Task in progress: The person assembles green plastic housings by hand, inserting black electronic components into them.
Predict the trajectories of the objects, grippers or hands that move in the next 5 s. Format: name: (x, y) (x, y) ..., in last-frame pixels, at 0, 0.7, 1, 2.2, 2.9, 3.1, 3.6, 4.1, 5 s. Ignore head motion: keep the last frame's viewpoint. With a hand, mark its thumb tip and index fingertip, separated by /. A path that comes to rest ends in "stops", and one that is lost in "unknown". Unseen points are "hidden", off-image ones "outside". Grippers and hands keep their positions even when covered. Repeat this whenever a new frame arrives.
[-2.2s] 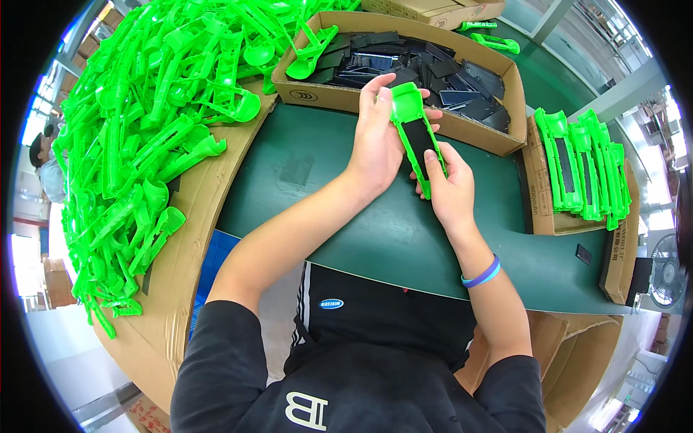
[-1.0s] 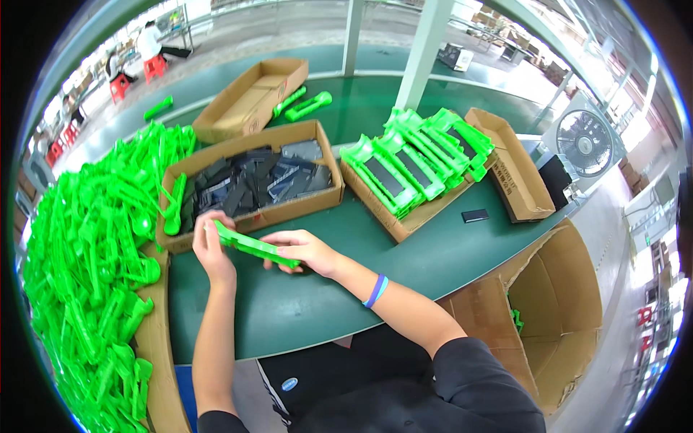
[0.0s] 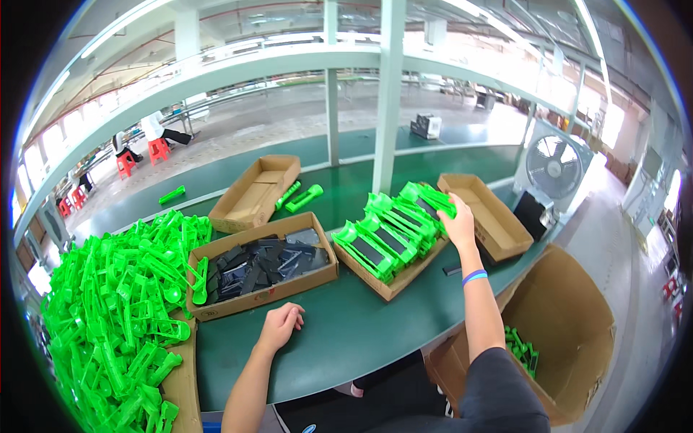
left hand: (295, 310)/(301, 314) (272, 317)/(273, 320) (269, 316)/(264, 315) (317, 329)/(317, 326) (301, 324)/(302, 323) (308, 325)/(308, 321) (310, 327)/(312, 321) (229, 308)/(229, 307) (231, 272)/(229, 270)
right hand: (441, 212)/(450, 195) (394, 310)/(397, 314) (393, 309)/(392, 316) (409, 302)/(413, 304) (416, 307)/(422, 309) (407, 304)/(414, 306) (338, 343)/(347, 336) (313, 298)/(327, 300) (296, 298)/(302, 301)

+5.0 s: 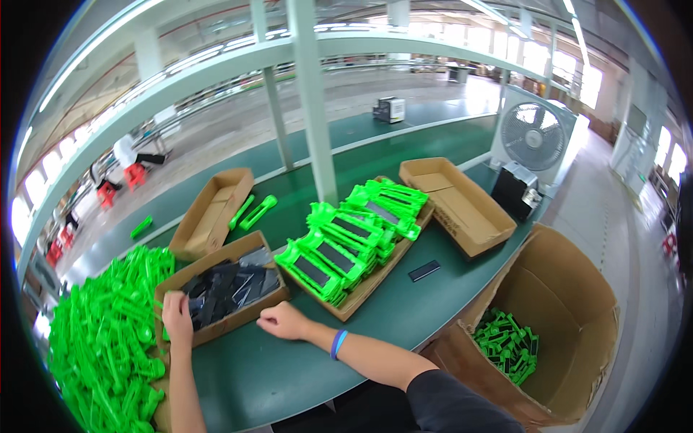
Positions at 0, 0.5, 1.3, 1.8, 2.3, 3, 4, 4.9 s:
green plastic housing: hidden hidden (254, 302) (262, 318) (250, 322) (267, 325) (260, 321) (263, 320)
black rectangular panel: hidden (248, 312) (270, 291) (269, 309) (266, 311) (279, 289) (267, 312) (266, 316)
left hand: (192, 304)/(190, 302) (163, 310)/(157, 305) (283, 332)/(274, 320) (239, 331)/(222, 318) (235, 333)/(231, 305) (244, 322)/(260, 317) (238, 321)/(252, 315) (238, 324)/(254, 317)
right hand: (257, 324)/(265, 325) (259, 321)/(256, 320) (275, 301)/(266, 296) (278, 319)/(269, 316) (278, 320)/(272, 318) (282, 299)/(277, 289) (276, 304)/(274, 298) (275, 313)/(278, 308)

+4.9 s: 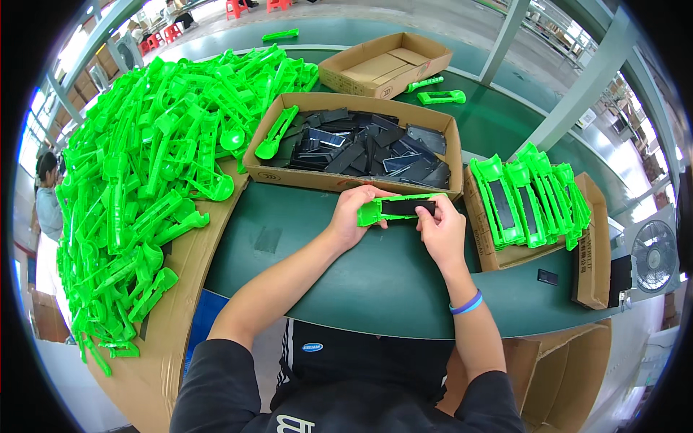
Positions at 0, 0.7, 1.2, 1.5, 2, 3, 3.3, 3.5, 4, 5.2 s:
green plastic housing: (402, 208) (400, 221) (402, 215) (371, 203) (373, 231) (391, 206) (505, 195) (531, 189) (523, 203) (523, 203)
black rectangular panel: (408, 207) (403, 220) (404, 217) (378, 207) (377, 240) (398, 214) (506, 200) (535, 195) (525, 209) (525, 209)
left hand: (369, 193)/(390, 197) (370, 197)/(390, 206) (364, 180)/(385, 181) (315, 159)/(351, 154) (351, 173)/(374, 187) (317, 152)/(328, 151) (309, 154)/(308, 150) (331, 153)/(329, 152) (341, 159)/(327, 156) (203, 156)/(192, 155)
right hand: (418, 210)/(424, 206) (417, 223)/(418, 227) (423, 224)/(418, 216) (406, 234)/(387, 211) (368, 231)/(367, 226) (404, 216)/(407, 203) (509, 209)/(512, 204) (544, 197)/(551, 186) (425, 206)/(419, 195) (395, 218)/(398, 211)

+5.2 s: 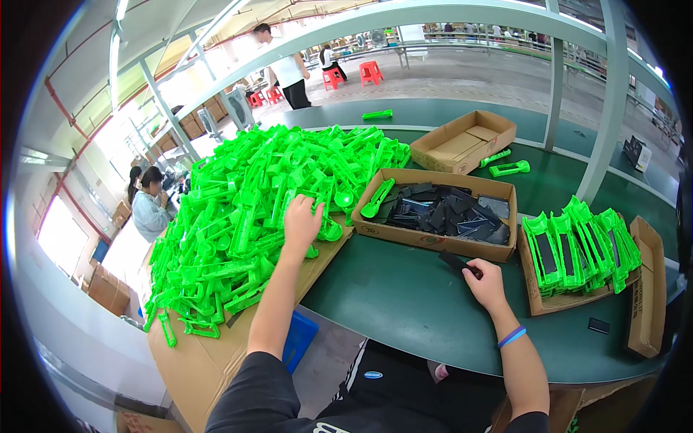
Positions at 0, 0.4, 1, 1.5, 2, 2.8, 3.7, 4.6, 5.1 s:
green plastic housing: hidden (441, 272) (472, 309) (466, 306) (463, 266) (460, 269) (443, 280) (447, 277) (447, 275)
black rectangular panel: (459, 265) (472, 253) (469, 258) (482, 252) (476, 264) (463, 268) (452, 281) (451, 277) (450, 275)
left hand: (322, 206)/(313, 204) (443, 312)/(444, 294) (457, 276)/(454, 267) (450, 289)/(454, 283) (447, 256)/(450, 256) (441, 253)/(450, 260) (439, 276)/(441, 272) (438, 273)/(442, 268) (438, 271)/(441, 266)
right hand: (465, 271)/(468, 266) (474, 264)/(474, 261) (476, 266)/(475, 264) (488, 261)/(489, 256) (488, 266)/(488, 264) (472, 270)/(472, 272) (460, 291)/(462, 293) (462, 280)/(465, 283) (462, 278)/(465, 283)

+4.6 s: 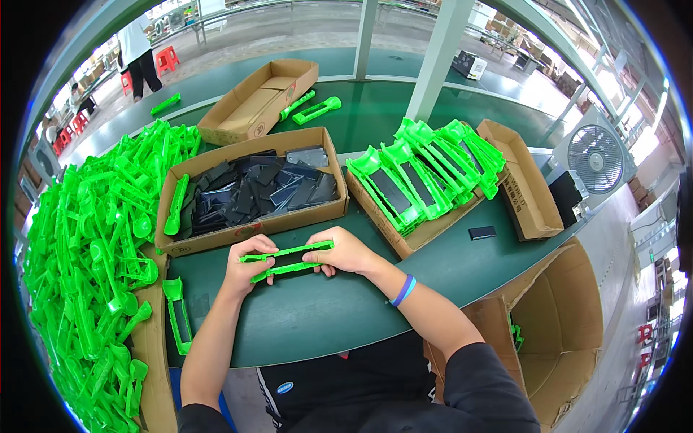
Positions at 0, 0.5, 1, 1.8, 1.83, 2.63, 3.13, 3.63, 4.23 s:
green plastic housing: (286, 261) (284, 259) (282, 253) (280, 244) (279, 247) (293, 267) (278, 252) (277, 260) (368, 164)
black rectangular panel: (289, 260) (287, 258) (287, 251) (285, 248) (285, 250) (297, 270) (284, 260) (282, 267) (374, 172)
left hand: (273, 262)/(274, 255) (272, 260)/(272, 254) (270, 256)/(272, 247) (223, 232)/(253, 215) (219, 229)/(253, 212) (227, 230)/(265, 220) (220, 221)/(249, 204) (229, 223)/(261, 220) (257, 241)/(280, 233)
right hand: (304, 257)/(308, 257) (302, 254)/(308, 257) (307, 241)/(302, 238) (309, 250)/(308, 252) (307, 256)/(307, 260) (291, 268)/(291, 275) (291, 253)/(283, 262) (285, 268)/(285, 275) (383, 189)/(386, 162)

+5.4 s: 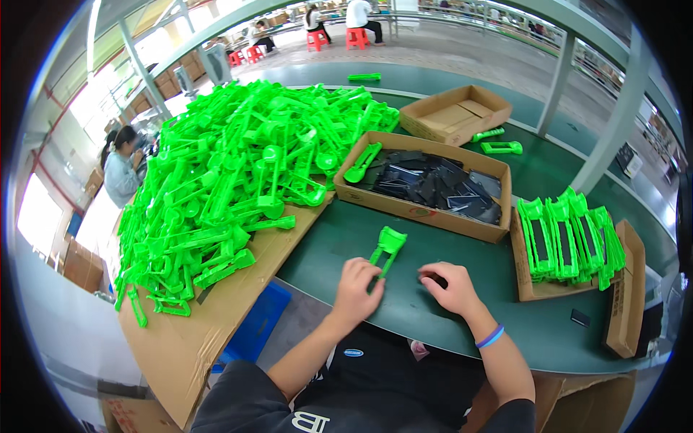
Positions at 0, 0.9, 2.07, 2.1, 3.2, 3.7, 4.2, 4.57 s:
green plastic housing: (382, 258) (468, 248) (460, 248) stops
black rectangular panel: (435, 279) (467, 254) (491, 214) (493, 220) (476, 248) (469, 256) (484, 252) (475, 250)
left hand: (382, 281)/(379, 272) (447, 222)/(464, 226) (449, 225)/(460, 233) (448, 224)/(460, 233) (438, 227)/(450, 232) stops
right hand: (430, 281)/(427, 273) (465, 264)/(462, 256) (498, 209)/(502, 205) (500, 215)/(503, 211) (484, 257)/(492, 250) (482, 261)/(485, 254) (490, 255)/(496, 246) (484, 252)/(487, 245)

